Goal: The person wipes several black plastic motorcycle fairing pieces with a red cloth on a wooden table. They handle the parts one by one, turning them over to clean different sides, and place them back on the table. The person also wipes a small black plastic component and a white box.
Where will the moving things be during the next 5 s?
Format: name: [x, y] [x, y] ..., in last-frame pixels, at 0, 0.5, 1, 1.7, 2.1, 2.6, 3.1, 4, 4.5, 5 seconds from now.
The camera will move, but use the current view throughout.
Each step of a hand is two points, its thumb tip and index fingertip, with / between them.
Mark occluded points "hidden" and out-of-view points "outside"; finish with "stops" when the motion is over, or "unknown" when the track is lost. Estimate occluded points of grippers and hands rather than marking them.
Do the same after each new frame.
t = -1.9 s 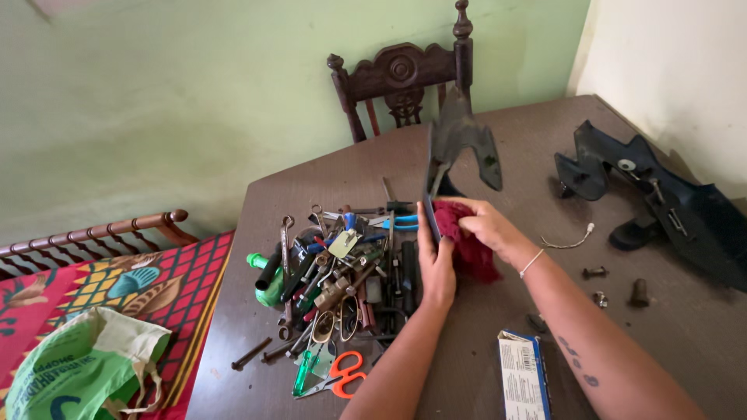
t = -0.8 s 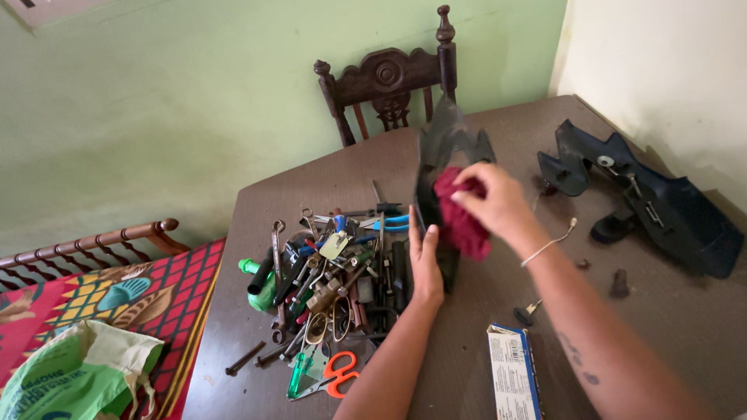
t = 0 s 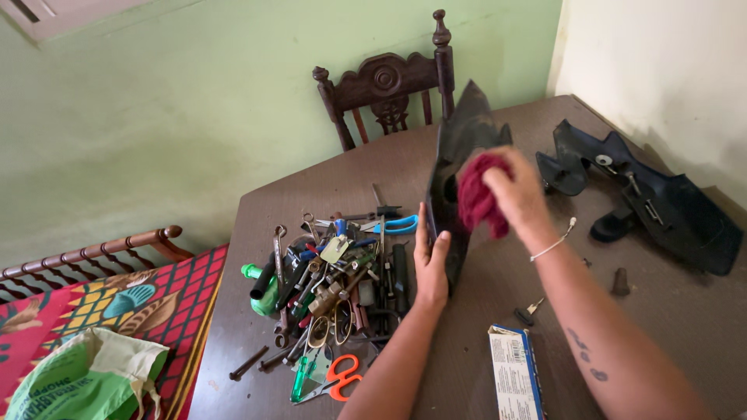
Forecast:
black plastic fairing panel: [453, 175] [488, 177] [458, 194] [441, 214] [456, 236] [452, 238] [458, 213] [452, 250] [473, 259] [475, 271]
red cloth: [479, 196] [549, 150] [482, 204] [463, 214] [453, 213] [449, 219] [425, 229] [456, 220] [473, 212] [450, 228]
left hand: [447, 234]/[423, 203] [480, 250]/[451, 209] [487, 260]/[436, 213] [468, 272]/[437, 231] [440, 249]/[428, 236] [439, 249]/[443, 237] [404, 244]/[432, 242] [474, 265]/[433, 239] [494, 309]/[457, 262] [494, 305]/[462, 255]
right hand: [484, 173]/[480, 161] [560, 147]/[573, 121] [460, 193]/[475, 173] [443, 226]/[443, 212] [448, 223]/[444, 220] [447, 223]/[441, 219] [415, 248]/[420, 247] [453, 216]/[457, 214] [467, 211]/[467, 206] [451, 237]/[453, 238]

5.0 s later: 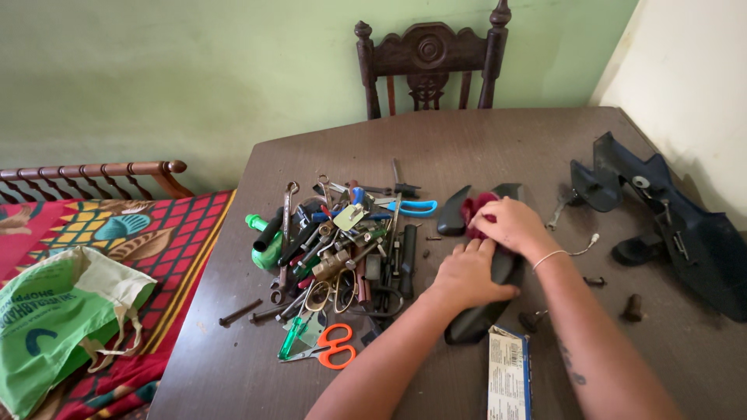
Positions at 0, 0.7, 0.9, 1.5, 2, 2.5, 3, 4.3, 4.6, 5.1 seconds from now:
black plastic fairing panel: [500, 259] [505, 238] [514, 226] [474, 172] [485, 220] [474, 209] [440, 176] [475, 240] [471, 234] [477, 243]
red cloth: [479, 211] [521, 198] [552, 190] [513, 220] [550, 231] [532, 172] [538, 173] [461, 221] [487, 212] [468, 201]
left hand: [513, 297]/[487, 241] [515, 282]/[492, 224] [522, 279]/[501, 217] [499, 236]/[458, 181] [429, 174]/[383, 149] [395, 169]/[385, 171] [430, 195]/[418, 204] [460, 246]/[437, 211] [476, 262]/[443, 210] [487, 256]/[451, 212]
right hand: [478, 221]/[479, 222] [528, 186]/[531, 180] [568, 179]/[571, 169] [495, 186]/[486, 172] [514, 209]/[487, 203] [548, 156]/[557, 137] [554, 147]/[563, 136] [448, 229]/[442, 209] [477, 209]/[477, 186] [456, 214]/[449, 198]

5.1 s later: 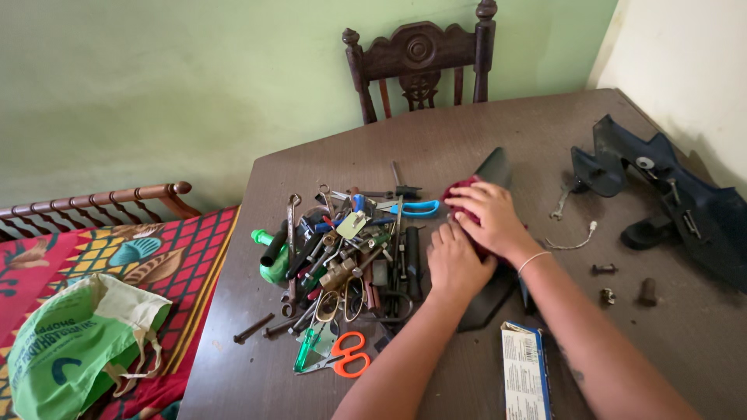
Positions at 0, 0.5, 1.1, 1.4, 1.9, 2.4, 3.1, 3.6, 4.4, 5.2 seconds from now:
black plastic fairing panel: [481, 245] [478, 243] [480, 238] [487, 248] [482, 238] [480, 235] [479, 230] [482, 236] [483, 224] [474, 236]
red cloth: [467, 204] [482, 194] [488, 189] [461, 192] [485, 183] [492, 187] [548, 248] [492, 237] [505, 197] [494, 222]
left hand: [492, 258]/[452, 217] [490, 252]/[453, 207] [488, 252]/[454, 207] [488, 250]/[454, 209] [490, 255]/[453, 210] [484, 243]/[462, 206] [475, 234]/[458, 203] [476, 235]/[457, 203] [479, 237]/[461, 202] [473, 233]/[467, 210]
right hand: [457, 218]/[448, 203] [461, 187]/[463, 181] [474, 177]/[472, 171] [461, 214]/[455, 202] [467, 182]/[473, 169] [480, 168]/[480, 160] [483, 229]/[477, 218] [488, 202]/[488, 186] [481, 155]/[478, 152] [498, 181]/[492, 176]

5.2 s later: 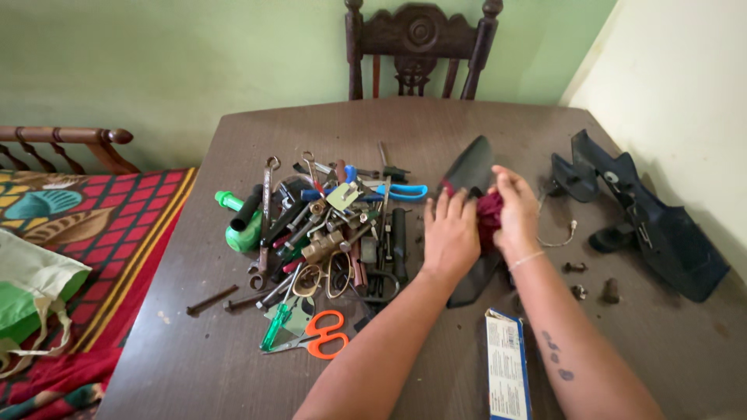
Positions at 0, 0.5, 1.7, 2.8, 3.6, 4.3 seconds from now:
black plastic fairing panel: [473, 222] [469, 225] [472, 214] [401, 149] [455, 145] [454, 172]
red cloth: [488, 212] [461, 211] [479, 199] [432, 202] [505, 194] [490, 174]
left hand: [472, 219]/[470, 196] [458, 207]/[460, 196] [474, 229]/[452, 183] [387, 148]/[375, 129] [476, 188]/[414, 138] [434, 180]/[450, 190]
right hand: [500, 174]/[494, 168] [474, 193]/[468, 185] [483, 190]/[491, 175] [438, 222]/[445, 190] [516, 181]/[517, 174] [468, 188]/[489, 157]

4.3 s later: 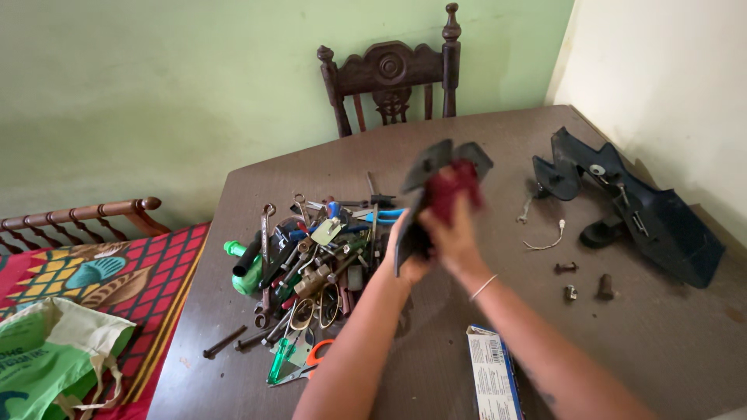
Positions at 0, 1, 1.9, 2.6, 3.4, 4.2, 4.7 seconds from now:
black plastic fairing panel: [430, 192] [411, 200] [408, 198] [354, 149] [299, 231] stops
red cloth: [452, 192] [419, 229] [443, 213] [471, 218] [428, 221] [433, 222] [492, 243]
left hand: [411, 203]/[429, 210] [407, 198]/[426, 203] [407, 199]/[427, 200] [343, 170]/[356, 180] [295, 225]/[270, 232] [371, 199]/[342, 170] [502, 274]/[488, 247]
right hand: [432, 209]/[450, 176] [430, 230]/[425, 221] [458, 206]/[450, 200] [471, 202]/[471, 193] [433, 229]/[427, 222] [434, 223]/[430, 208] [480, 214]/[486, 212]

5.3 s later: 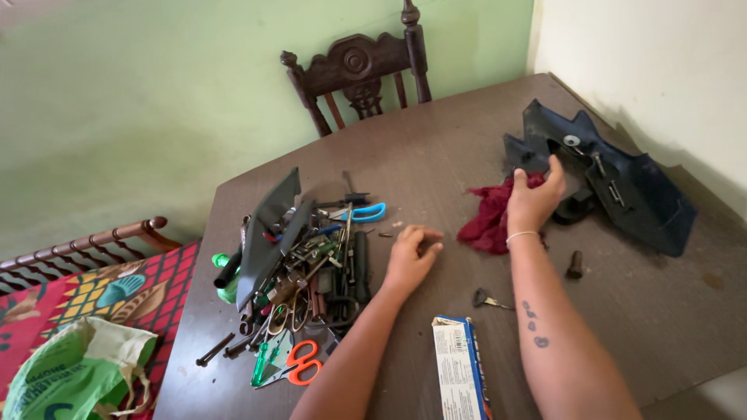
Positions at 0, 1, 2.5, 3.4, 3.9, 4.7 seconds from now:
red cloth: [490, 218] [452, 241] [433, 247] [421, 231] [425, 227] [460, 218]
black plastic fairing panel: [607, 173] [523, 167] [404, 195] [395, 149] [400, 125] [470, 113]
left hand: [439, 247]/[439, 236] [414, 237]/[416, 227] [403, 232]/[381, 219] [405, 231]/[391, 211] [401, 226]/[398, 215] [381, 224]/[387, 213]
right hand: [520, 170]/[554, 155] [451, 190]/[458, 180] [428, 206]/[416, 199] [429, 185]/[437, 178] [441, 177]/[452, 172] [505, 164]/[489, 158]

